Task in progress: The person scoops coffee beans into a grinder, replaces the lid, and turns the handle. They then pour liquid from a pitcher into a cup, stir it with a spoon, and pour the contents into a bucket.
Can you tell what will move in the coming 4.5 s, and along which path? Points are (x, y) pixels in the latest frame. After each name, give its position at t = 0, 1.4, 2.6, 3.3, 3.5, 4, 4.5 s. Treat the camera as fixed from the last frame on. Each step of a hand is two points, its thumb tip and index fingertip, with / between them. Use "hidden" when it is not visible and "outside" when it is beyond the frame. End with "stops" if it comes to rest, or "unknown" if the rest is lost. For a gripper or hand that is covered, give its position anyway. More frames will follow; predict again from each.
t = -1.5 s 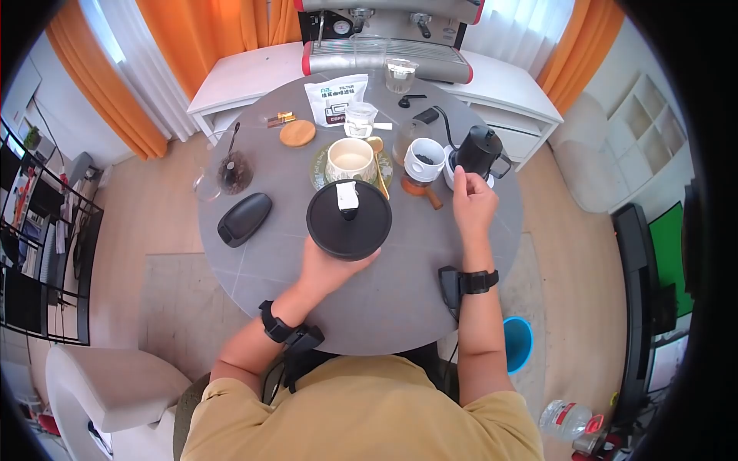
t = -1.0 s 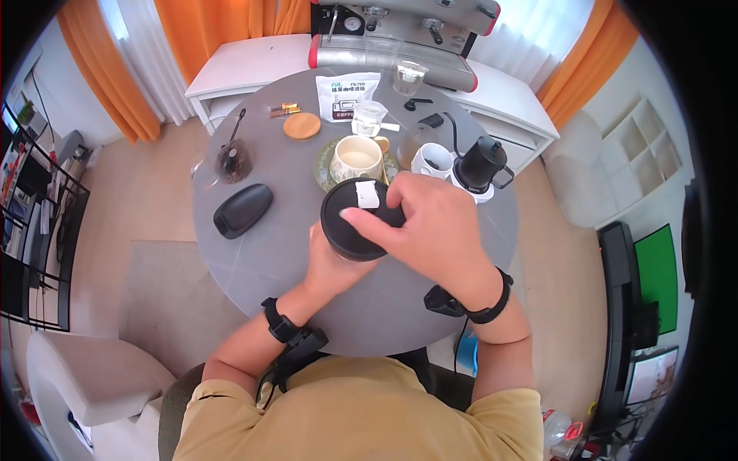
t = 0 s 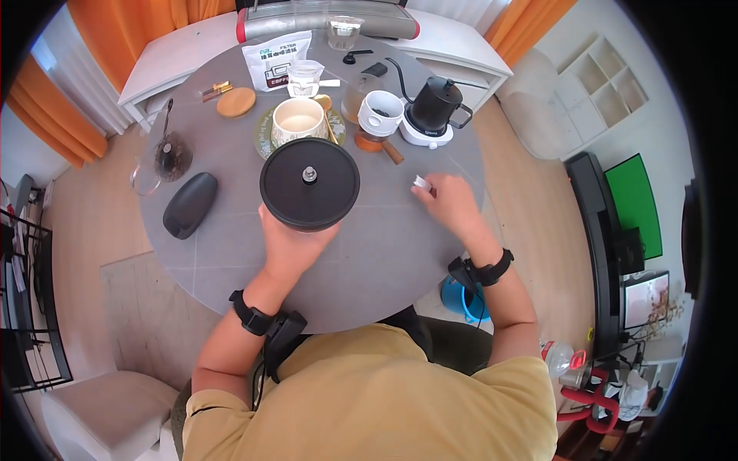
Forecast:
round black grinder lid: (309, 183) (413, 211) (406, 230) (417, 219) stops
black oval bean tray: (190, 205) (190, 205) (190, 205) (190, 205) (190, 205) (191, 203) (253, 271)
left hand: (336, 212)/(319, 186) (342, 214)/(319, 181) (341, 216)/(306, 178) (180, 177)/(163, 168) (129, 177)/(119, 183) (208, 224)/(171, 198) (265, 293)/(229, 250)
right hand: (414, 192)/(428, 194) (420, 209)/(415, 206) (401, 242)/(411, 191) (371, 259)/(377, 259) (373, 254)/(385, 263) (374, 249)/(388, 262) (313, 237)/(323, 180)

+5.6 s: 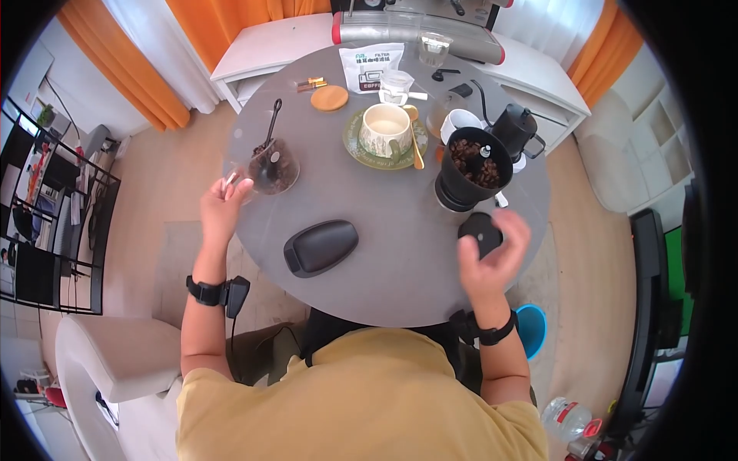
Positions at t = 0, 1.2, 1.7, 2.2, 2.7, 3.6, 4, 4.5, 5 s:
glass pitcher of coffee beans: (271, 167) (320, 201) (322, 189) (312, 185) (299, 173) (289, 173) stops
black measuring spoon: (272, 127) (322, 209) (334, 202) (350, 181) (351, 174) (357, 231) (355, 232) (304, 151) (297, 163)
left hand: (247, 181)/(241, 186) (287, 228)/(260, 249) (282, 219)/(262, 241) (286, 219)/(260, 235) (286, 205)/(272, 217) (314, 272)/(283, 223) (330, 283)/(309, 226) (331, 276)/(309, 230) (328, 269)/(305, 225)
right hand: (456, 234)/(496, 209) (351, 205)/(344, 198) (358, 208)/(351, 199) (395, 163)/(383, 164) (404, 159)/(390, 158) (389, 230)/(382, 224) (390, 239)/(381, 234) (338, 145)/(332, 140) (399, 201)/(391, 209)

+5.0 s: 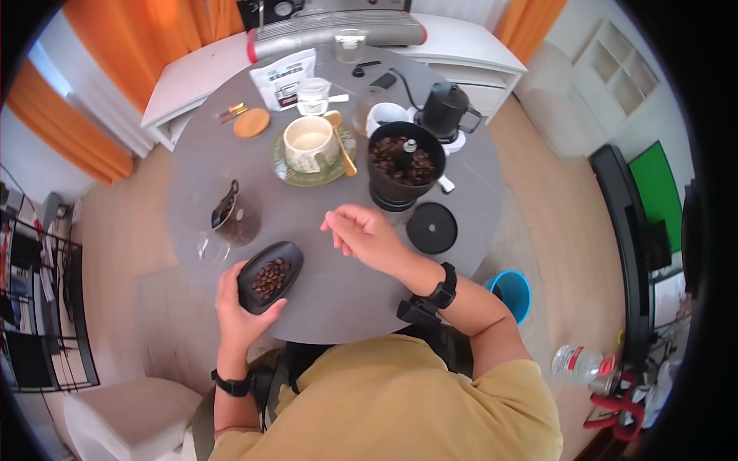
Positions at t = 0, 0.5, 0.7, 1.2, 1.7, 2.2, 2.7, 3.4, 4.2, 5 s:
black manual coffee grinder: (404, 165) (404, 165) (404, 165) (404, 165) (404, 165) (404, 165) (404, 165) (404, 165) (397, 172) (394, 183)
round black grinder lid: (431, 227) (431, 227) (431, 227) (431, 227) (431, 227) (431, 227) (431, 227) (426, 227) (495, 156) (401, 169)
black oval bean tray: (270, 277) (306, 205) (335, 184) (355, 162) (339, 157) (152, 188) (205, 183) stops
left hand: (282, 302)/(247, 265) (306, 247)/(266, 180) (332, 225)/(299, 153) (337, 201)/(319, 116) (338, 199)/(307, 118) (164, 196)/(139, 190) (211, 200)/(187, 183) (280, 251)/(260, 223) (413, 210)/(393, 172) (407, 214)/(391, 168)
right hand: (330, 219)/(326, 229) (332, 237)/(333, 245) (331, 239)/(333, 245) (330, 242)/(334, 248) (327, 245)/(330, 250) (328, 244)/(332, 250) (327, 243)/(332, 248) (420, 252)/(437, 209) (499, 161)/(505, 137) (400, 212)/(393, 141)

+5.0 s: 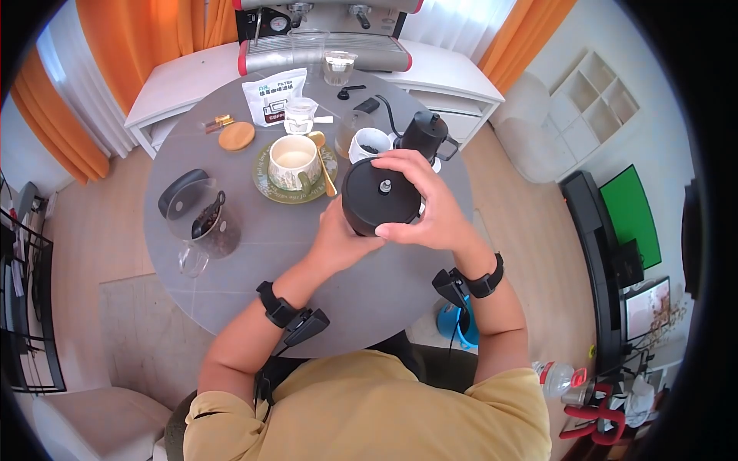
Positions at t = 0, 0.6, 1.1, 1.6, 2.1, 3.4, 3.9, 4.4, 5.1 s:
black manual coffee grinder: (376, 205) (376, 204) (378, 203) (377, 203) (377, 205) (309, 247) (323, 259) (326, 247) (325, 260)
round black grinder lid: (383, 192) (377, 194) (380, 193) (382, 194) (381, 193) (307, 235) (322, 248) (335, 234) (339, 247)
small black grinder knob with white tape: (421, 207) (421, 207) (395, 169) (385, 183) (385, 183) (297, 222) (336, 244) hidden hidden
left hand: (386, 235)/(373, 191) (386, 237)/(374, 206) (387, 235)/(376, 198) (387, 235)/(375, 199) (389, 234)/(374, 198) (337, 275)/(323, 222) (334, 296)/(333, 226) (337, 270)/(318, 225) (327, 290)/(319, 242)
right hand: (383, 232)/(381, 166) (415, 215)/(423, 207) (404, 183)/(398, 162) (401, 188)/(384, 174) (401, 198)/(381, 171) (306, 241)/(337, 215) (355, 258)/(345, 212) (341, 237)/(399, 265) (355, 259)/(395, 246)

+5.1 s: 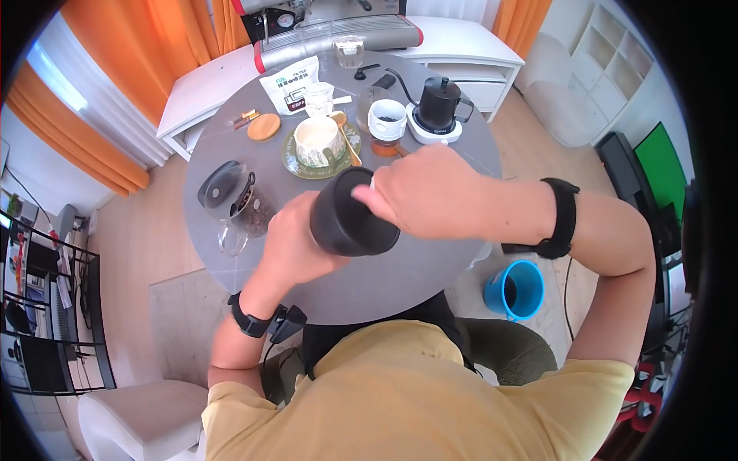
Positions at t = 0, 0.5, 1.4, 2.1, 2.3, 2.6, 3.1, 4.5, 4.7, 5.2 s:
black manual coffee grinder: (345, 218) (350, 236) (351, 235) (346, 226) (345, 217) (340, 218) (351, 221) (338, 210) (341, 215) (343, 217)
round black grinder lid: (363, 210) (366, 232) (367, 231) (364, 218) (361, 205) (352, 205) (369, 209) (359, 202) (365, 209) (362, 210)
small black grinder knob with white tape: hidden (382, 220) (381, 223) (379, 210) (375, 194) (368, 194) (378, 199) (373, 196) (388, 209) (383, 199)
left hand: (352, 249)/(340, 204) (348, 274)/(350, 229) (349, 271)/(348, 225) (348, 259)/(343, 215) (346, 248)/(335, 207) (341, 258)/(342, 220) (352, 255)/(347, 213) (331, 223)/(317, 196) (337, 227)/(323, 199) (350, 238)/(332, 201)
right hand: (369, 211)/(409, 197) (399, 234)/(392, 195) (390, 240)/(407, 208) (381, 226)/(409, 201) (363, 167)/(404, 212) (380, 220)/(367, 174) (357, 171)/(413, 204) (363, 171)/(399, 222) (371, 183)/(411, 216) (373, 215)/(407, 201)

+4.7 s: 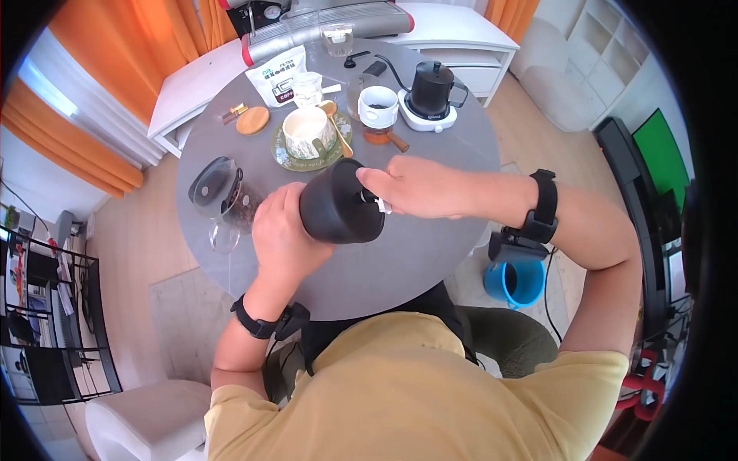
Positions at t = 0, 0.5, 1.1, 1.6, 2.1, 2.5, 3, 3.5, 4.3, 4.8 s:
black manual coffee grinder: (331, 207) (334, 210) (335, 204) (260, 182) (277, 183) (284, 187) stops
round black grinder lid: (355, 201) (353, 202) (354, 196) (250, 174) (272, 176) stops
small black grinder knob with white tape: (378, 201) (372, 190) (375, 180) (232, 156) (261, 157) (269, 156) stops
glass pitcher of coffee beans: (227, 198) (227, 198) (227, 198) (227, 198) (227, 198) (227, 198) (227, 198) (228, 201) (199, 133) (208, 133)
black measuring spoon: (232, 190) (232, 190) (232, 190) (232, 190) (232, 190) (232, 190) (232, 190) (231, 191) (197, 119) (203, 119)
wood-handled glass cup with white filter: (377, 113) (377, 113) (377, 113) (377, 113) (377, 113) (371, 113) (371, 122) (373, 163) (375, 162) (383, 158)
left hand: (328, 221)/(311, 193) (342, 231)/(321, 194) (336, 224)/(316, 191) (306, 197)/(278, 171) (321, 201)/(297, 179) (317, 223)/(283, 194) (210, 237)/(223, 242) (210, 231)/(225, 239) (192, 148)/(198, 151) (193, 141)/(200, 149)
right hand: (360, 173)/(403, 206) (362, 208)/(399, 191) (372, 150)/(403, 207) (422, 141)/(428, 174) (391, 129)/(392, 149) (383, 136)/(384, 150) (387, 145)/(388, 161) (392, 188)/(393, 203) stops

